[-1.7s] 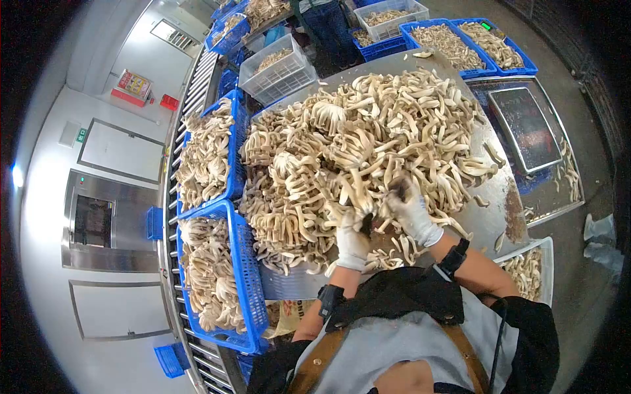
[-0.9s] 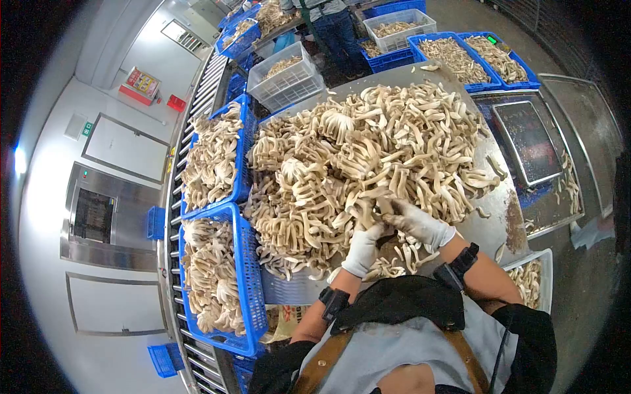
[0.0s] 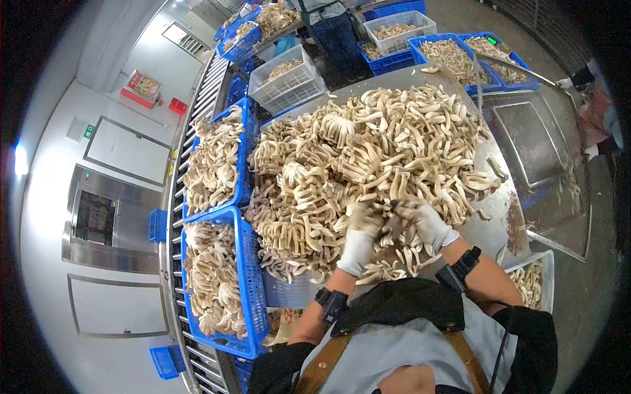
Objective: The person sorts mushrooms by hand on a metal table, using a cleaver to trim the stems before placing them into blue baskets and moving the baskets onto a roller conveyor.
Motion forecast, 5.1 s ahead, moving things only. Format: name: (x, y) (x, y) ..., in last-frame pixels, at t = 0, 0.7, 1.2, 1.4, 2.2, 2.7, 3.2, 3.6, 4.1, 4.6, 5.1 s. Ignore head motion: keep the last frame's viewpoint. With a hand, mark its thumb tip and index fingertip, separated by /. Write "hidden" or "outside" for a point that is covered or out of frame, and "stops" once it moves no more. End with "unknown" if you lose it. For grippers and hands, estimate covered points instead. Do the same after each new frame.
small beige mushroom cluster: (379, 209) (371, 196) hidden hidden hidden hidden hidden hidden hidden hidden hidden
large beige mushroom cluster: (360, 161) (360, 161) (360, 161) (360, 161) (360, 161) (360, 161) (360, 161) (360, 161) (357, 164) (359, 159) (377, 160)
left hand: (384, 232)/(379, 211) (376, 206)/(366, 189) (408, 249)/(404, 225) (410, 231)/(402, 223) (404, 197)/(401, 195) (393, 227)/(393, 218) (411, 227)/(399, 214) (405, 206)/(403, 195) (389, 221)/(374, 202) (351, 180)/(354, 183) (382, 196)/(374, 177)
right hand: (393, 215)/(390, 207) (393, 196)/(389, 188) (436, 239)/(437, 217) (449, 198)/(449, 185) (413, 218)/(411, 206) (407, 215)/(404, 205) (443, 204)/(447, 188) (418, 201)/(418, 182) (396, 201)/(395, 186) (367, 180)/(372, 155) (385, 183)/(382, 162)

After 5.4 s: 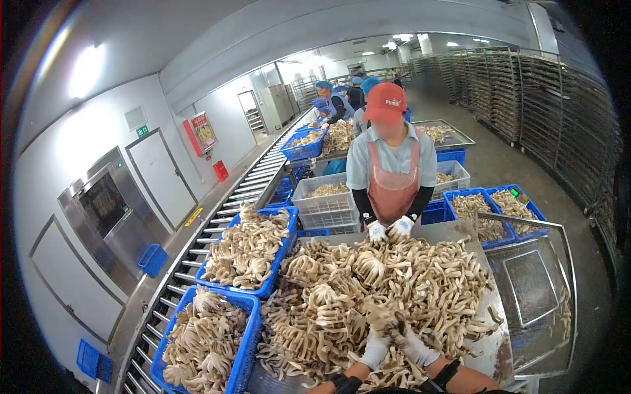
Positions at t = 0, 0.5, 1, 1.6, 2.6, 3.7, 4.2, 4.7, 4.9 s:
large beige mushroom cluster: (385, 319) (389, 330) (374, 342) (355, 335) hidden hidden hidden hidden hidden
left hand: (396, 334)/(390, 322) (394, 348)/(392, 337) (374, 353)/(379, 344) (340, 347)/(339, 343) (350, 332)/(361, 323) (343, 350)/(346, 341) (333, 364)/(340, 356) (339, 366)/(345, 357) (335, 362)/(340, 357)
right hand: (396, 329)/(397, 316) (409, 328)/(403, 325) (381, 351)/(377, 340) (368, 333)/(369, 322) (388, 329)/(387, 321) (361, 350)/(356, 342) (340, 355)/(345, 342) stops

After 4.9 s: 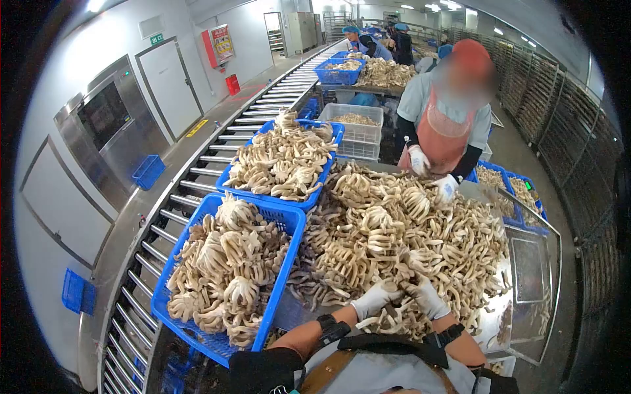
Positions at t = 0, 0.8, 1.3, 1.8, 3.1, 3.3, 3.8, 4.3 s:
pale fan-shaped mushroom cluster: hidden hidden (423, 260) (422, 258) (421, 269) (429, 276) (418, 295) (415, 287)
left hand: (397, 291)/(401, 286) (391, 289)/(396, 281) (399, 296)/(401, 290) (410, 313)/(405, 300) (428, 286)/(412, 269) (431, 289)/(419, 272) (419, 298)/(414, 287) (421, 293)/(411, 274)
right hand: (407, 281)/(406, 270) (407, 287)/(408, 271) (410, 291)/(409, 277) (425, 270)/(428, 257) (436, 282)/(435, 269) (440, 275)/(435, 268) (421, 313)/(420, 304) (435, 294)/(431, 287)

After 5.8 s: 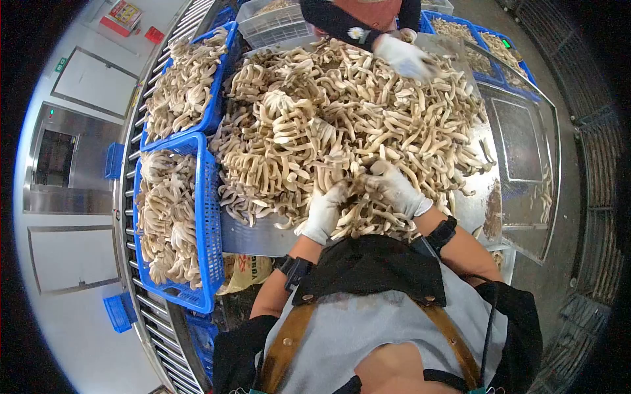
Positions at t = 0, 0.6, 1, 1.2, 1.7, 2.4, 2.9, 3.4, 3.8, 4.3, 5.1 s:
pale fan-shaped mushroom cluster: (335, 179) (341, 184) (338, 171) (337, 172) (352, 201) hidden hidden hidden hidden hidden hidden
long-stemmed mushroom cluster: (292, 132) (292, 132) (292, 132) (292, 132) (292, 132) (292, 132) (292, 132) (292, 132) (296, 136) (356, 135) (386, 121)
left hand: (348, 192)/(328, 167) (354, 194)/(348, 171) (352, 183)/(347, 174) (350, 184)/(341, 169) (361, 206)/(365, 200) (311, 216)/(298, 201) (373, 201)/(371, 177) (343, 182)/(345, 172) (299, 158)/(324, 152) (361, 158)/(359, 140) (334, 136)/(346, 137)
right hand: (356, 185)/(355, 177) (356, 185)/(354, 177) (370, 170)/(369, 161) (368, 182)/(366, 164) (373, 199)/(370, 181) (363, 180)/(355, 156) (405, 163)/(392, 145) (337, 128)/(331, 123) (309, 143)/(305, 141) (363, 160)/(365, 135) (386, 145)/(380, 125)

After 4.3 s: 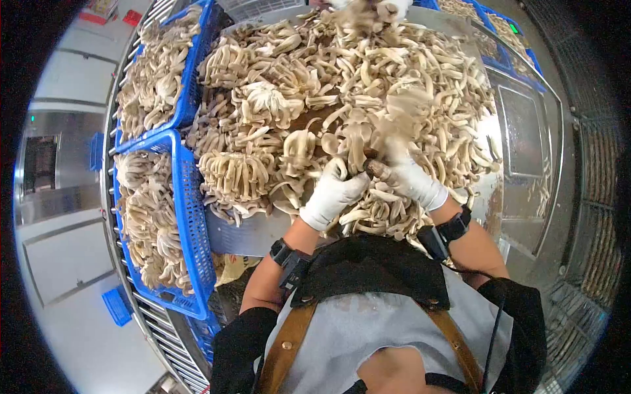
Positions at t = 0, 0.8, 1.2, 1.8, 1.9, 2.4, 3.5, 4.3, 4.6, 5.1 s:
long-stemmed mushroom cluster: (357, 143) (399, 135) hidden hidden hidden hidden hidden hidden hidden hidden
curved-stem mushroom cluster: (299, 150) (299, 150) (299, 150) (299, 150) (299, 150) (299, 150) hidden (302, 143) (317, 141) (325, 183)
left hand: (360, 167)/(358, 143) (329, 147)/(343, 143) (297, 154)/(300, 146) (359, 162)/(352, 136) (359, 154)/(354, 131) (376, 144)/(367, 127) (350, 133)/(340, 115) (317, 154)/(290, 134) (327, 160)/(306, 133) (324, 179)/(337, 175)
right hand: (363, 169)/(365, 136) (394, 162)/(386, 129) (438, 146)/(444, 124) (399, 153)/(395, 137) (403, 151)/(399, 136) (387, 147)/(384, 124) (439, 136)/(437, 115) (378, 82)/(374, 72) (361, 149)/(363, 121) (331, 213)/(332, 181)

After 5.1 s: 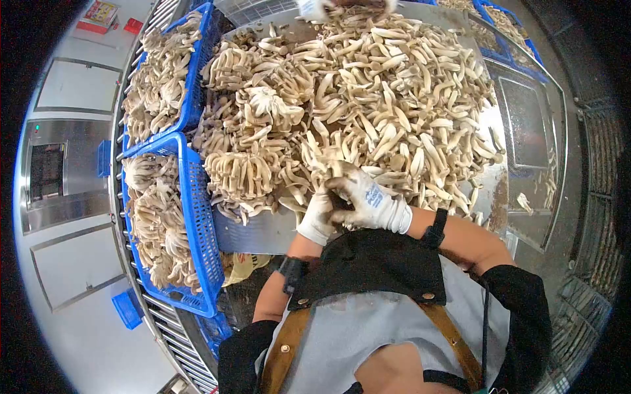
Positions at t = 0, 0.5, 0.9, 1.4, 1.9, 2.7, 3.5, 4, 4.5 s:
curved-stem mushroom cluster: (327, 177) (317, 176) (307, 171) hidden hidden hidden hidden hidden hidden
small white-based mushroom clump: (525, 203) (525, 203) (525, 203) (525, 203) (525, 203) (525, 203) (525, 205) (434, 152) (367, 180)
left hand: (326, 174)/(340, 170) (337, 190)/(340, 187) (315, 175)/(307, 162) (336, 156)/(339, 152) (300, 194)/(295, 177) (389, 114)/(394, 112) (409, 163)/(406, 166) (440, 152)/(433, 148) (379, 192)/(375, 173)
right hand: (333, 206)/(334, 175) (337, 175)/(336, 168) (356, 158)/(350, 142) (369, 100)/(367, 84) (484, 175)/(481, 162) (418, 159)/(414, 142) (519, 193)/(527, 198) (452, 164)/(452, 147) (386, 184)/(385, 159)

